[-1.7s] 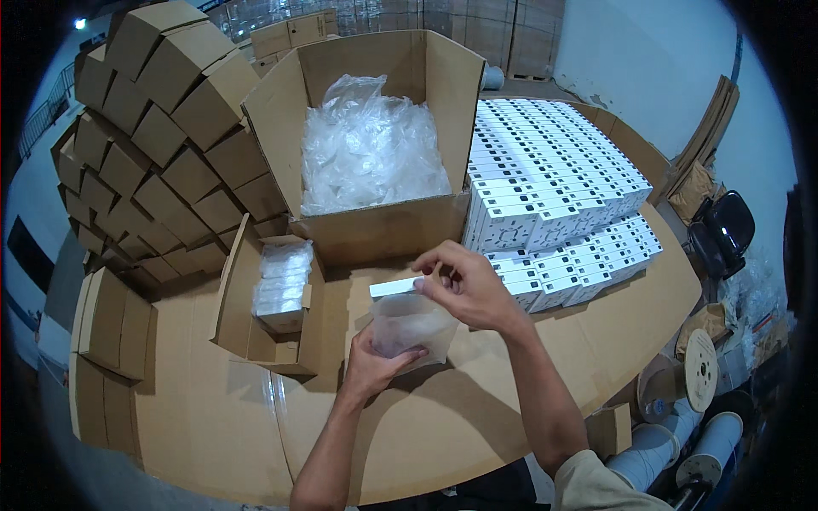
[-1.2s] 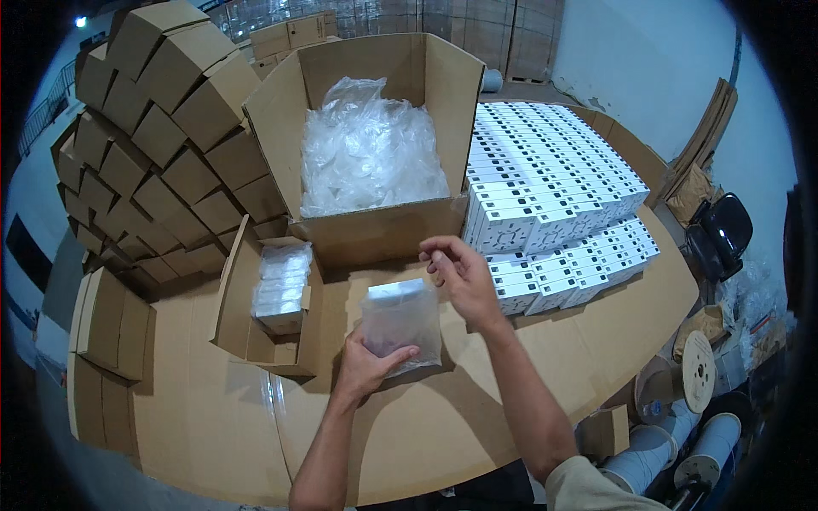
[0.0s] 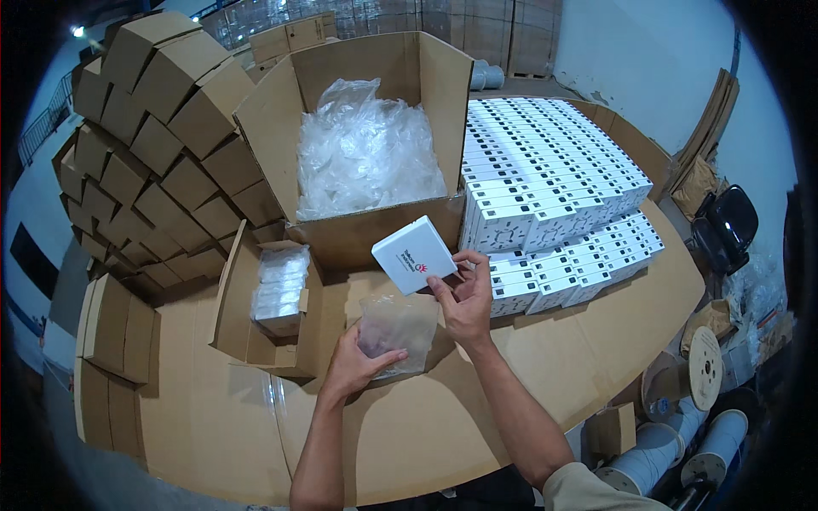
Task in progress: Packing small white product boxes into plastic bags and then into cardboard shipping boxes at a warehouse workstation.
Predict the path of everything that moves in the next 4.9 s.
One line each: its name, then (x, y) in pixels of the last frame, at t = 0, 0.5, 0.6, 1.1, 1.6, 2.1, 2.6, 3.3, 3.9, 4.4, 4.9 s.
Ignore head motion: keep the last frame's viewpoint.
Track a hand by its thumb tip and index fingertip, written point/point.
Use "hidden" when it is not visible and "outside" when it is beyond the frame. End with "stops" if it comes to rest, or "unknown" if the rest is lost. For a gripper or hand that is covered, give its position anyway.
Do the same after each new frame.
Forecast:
white product box with red logo: (414, 254) (403, 271) (403, 276) (401, 301) (399, 315) (383, 306) (392, 333) (389, 324) (395, 328) (396, 333) (396, 335)
left hand: (407, 354)/(388, 324) (402, 351)/(383, 325) (401, 349)/(381, 325) (402, 345)/(385, 323) (384, 322)/(383, 319) (361, 312)/(362, 307) (363, 313)/(367, 306) (381, 319)/(371, 297) (378, 320)/(377, 320) (374, 316)/(364, 325) (375, 318)/(363, 316)
right hand: (430, 279)/(452, 257) (429, 283)/(444, 266) (430, 282)/(442, 268) (429, 285)/(432, 275) (421, 295)/(424, 286) (404, 312)/(402, 306) (412, 299)/(405, 297) (411, 318)/(405, 289) (414, 316)/(410, 313) (418, 308)/(421, 302) (415, 333)/(405, 320)

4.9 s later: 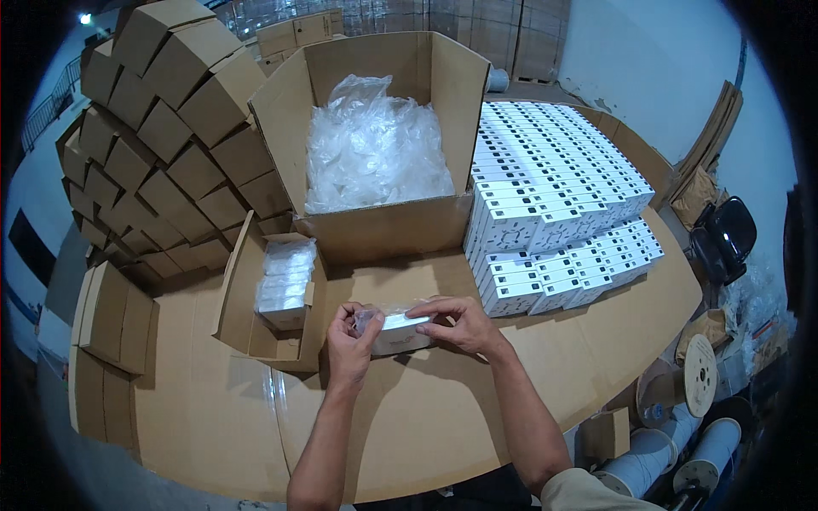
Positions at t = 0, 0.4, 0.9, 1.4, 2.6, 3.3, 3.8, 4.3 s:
white product box with red logo: (401, 331) (402, 332) (403, 330) (400, 329) (378, 269) (274, 310) (277, 315) (279, 317)
clear plastic bag: (397, 328) (398, 331) (402, 332) (397, 329) (376, 268) (274, 309) (278, 314) (279, 316)
left hand: (380, 314)/(367, 312) (380, 320)/(359, 299) (399, 334)/(392, 313) (399, 333)/(388, 315) (410, 367)/(381, 330) (410, 408)/(382, 371) (409, 410)/(382, 382) (404, 409)/(379, 376)
right hand: (419, 330)/(409, 316) (416, 330)/(410, 312) (419, 331)/(414, 315) (417, 330)/(412, 311) (414, 280)/(413, 265) (311, 313)/(303, 296) (303, 318)/(292, 308) (306, 315)/(299, 309)

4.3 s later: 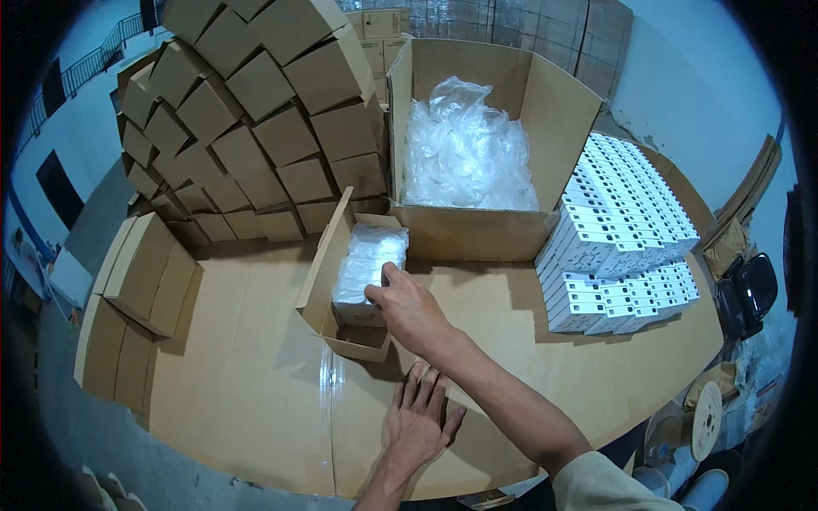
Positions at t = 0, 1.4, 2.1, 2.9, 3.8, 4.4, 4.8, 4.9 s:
white product box with red logo: hidden hidden (649, 283) (515, 299) (490, 298) stops
left hand: (461, 411)/(443, 375) (451, 325)/(448, 298) (452, 327)/(453, 301) (454, 303)/(459, 300) (453, 318)/(448, 299) (452, 297)/(455, 275) (460, 135)/(456, 127) (457, 133)/(450, 126)
right hand: (383, 304)/(376, 298) (625, 279)/(633, 248) (628, 306)/(631, 286) (509, 315)/(509, 293) (493, 319)/(499, 292) (511, 315)/(506, 294) (509, 315)/(506, 300) (507, 315)/(505, 301)

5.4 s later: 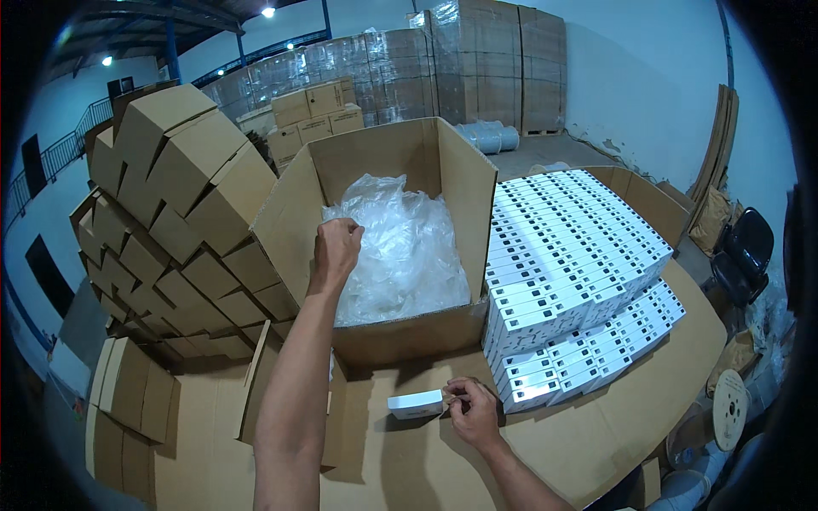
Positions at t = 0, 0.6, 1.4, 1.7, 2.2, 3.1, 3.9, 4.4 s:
clear plastic bag: (350, 220) (385, 234) (425, 456) (424, 438) (428, 432) (414, 416) (406, 427) (414, 436)
left hand: (362, 231)/(358, 229) (340, 233)/(339, 233) (404, 437)/(401, 432) (405, 434)/(395, 424) (400, 437)/(395, 436) (403, 442)/(394, 423) (384, 429)/(380, 421) (371, 427)/(376, 426)
right hand: (459, 399)/(453, 389) (461, 399)/(457, 389) (450, 430)/(446, 419) (449, 420)/(448, 417) (468, 403)/(460, 403) (434, 433)/(439, 416) (447, 432)/(449, 416) (437, 442)/(439, 424)

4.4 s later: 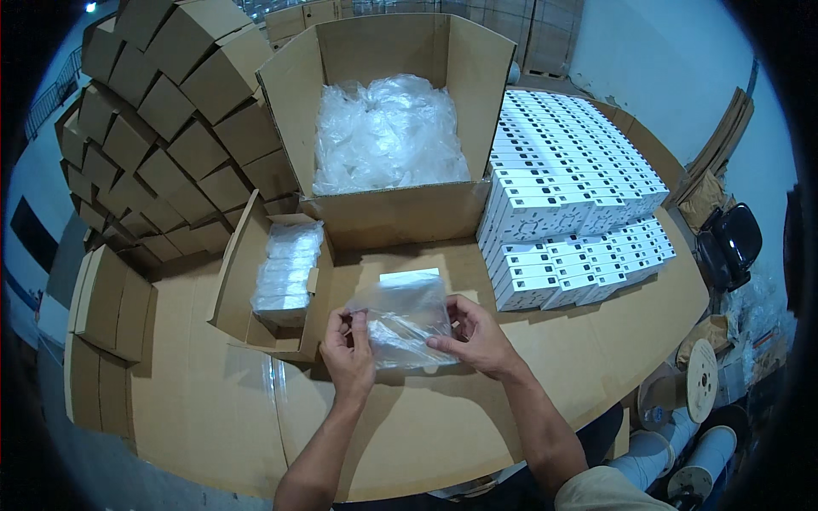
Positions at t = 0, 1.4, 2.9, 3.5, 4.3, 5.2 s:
clear plastic bag: (404, 326) (414, 341) stops
left hand: (358, 312)/(363, 313) (369, 317)/(378, 322) (405, 331)/(398, 326) (407, 334)/(399, 327) (405, 333)/(395, 325) (420, 353)/(401, 325)
right hand: (428, 334)/(430, 315) (458, 298)/(449, 302) (438, 297)/(431, 276) (434, 310)/(435, 291) (436, 318)/(438, 310) (418, 333)/(411, 323)

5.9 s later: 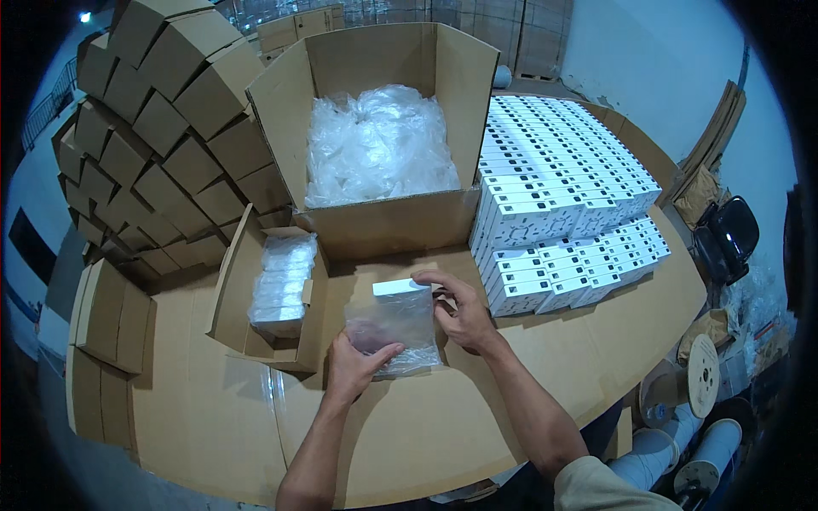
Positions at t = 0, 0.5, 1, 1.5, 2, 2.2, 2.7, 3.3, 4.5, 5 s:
white product box with red logo: (403, 295) (418, 255) (408, 276) (401, 303) (406, 312) (401, 318) (394, 315) (393, 331) (395, 324) (399, 325)
clear plastic bag: (395, 335) (397, 340) (397, 334) (400, 341) (407, 347) (406, 346) (398, 334) (397, 336) (394, 320) (396, 322)
left hand: (402, 346)/(381, 330) (403, 354)/(384, 332) (403, 353)/(385, 333) (405, 352)/(386, 329) (387, 329)/(386, 325) (386, 326)/(387, 322) (376, 318)/(375, 312) (353, 311)/(365, 297) (384, 319)/(379, 307) (373, 312)/(374, 315)
right hand: (438, 304)/(421, 275) (440, 277)/(456, 264) (436, 282)/(445, 272) (428, 294)/(435, 284) (428, 296)/(435, 285) (423, 297)/(427, 284) (415, 303)/(407, 302) (419, 293)/(402, 295) (413, 322)/(405, 304) (417, 310)/(417, 315)

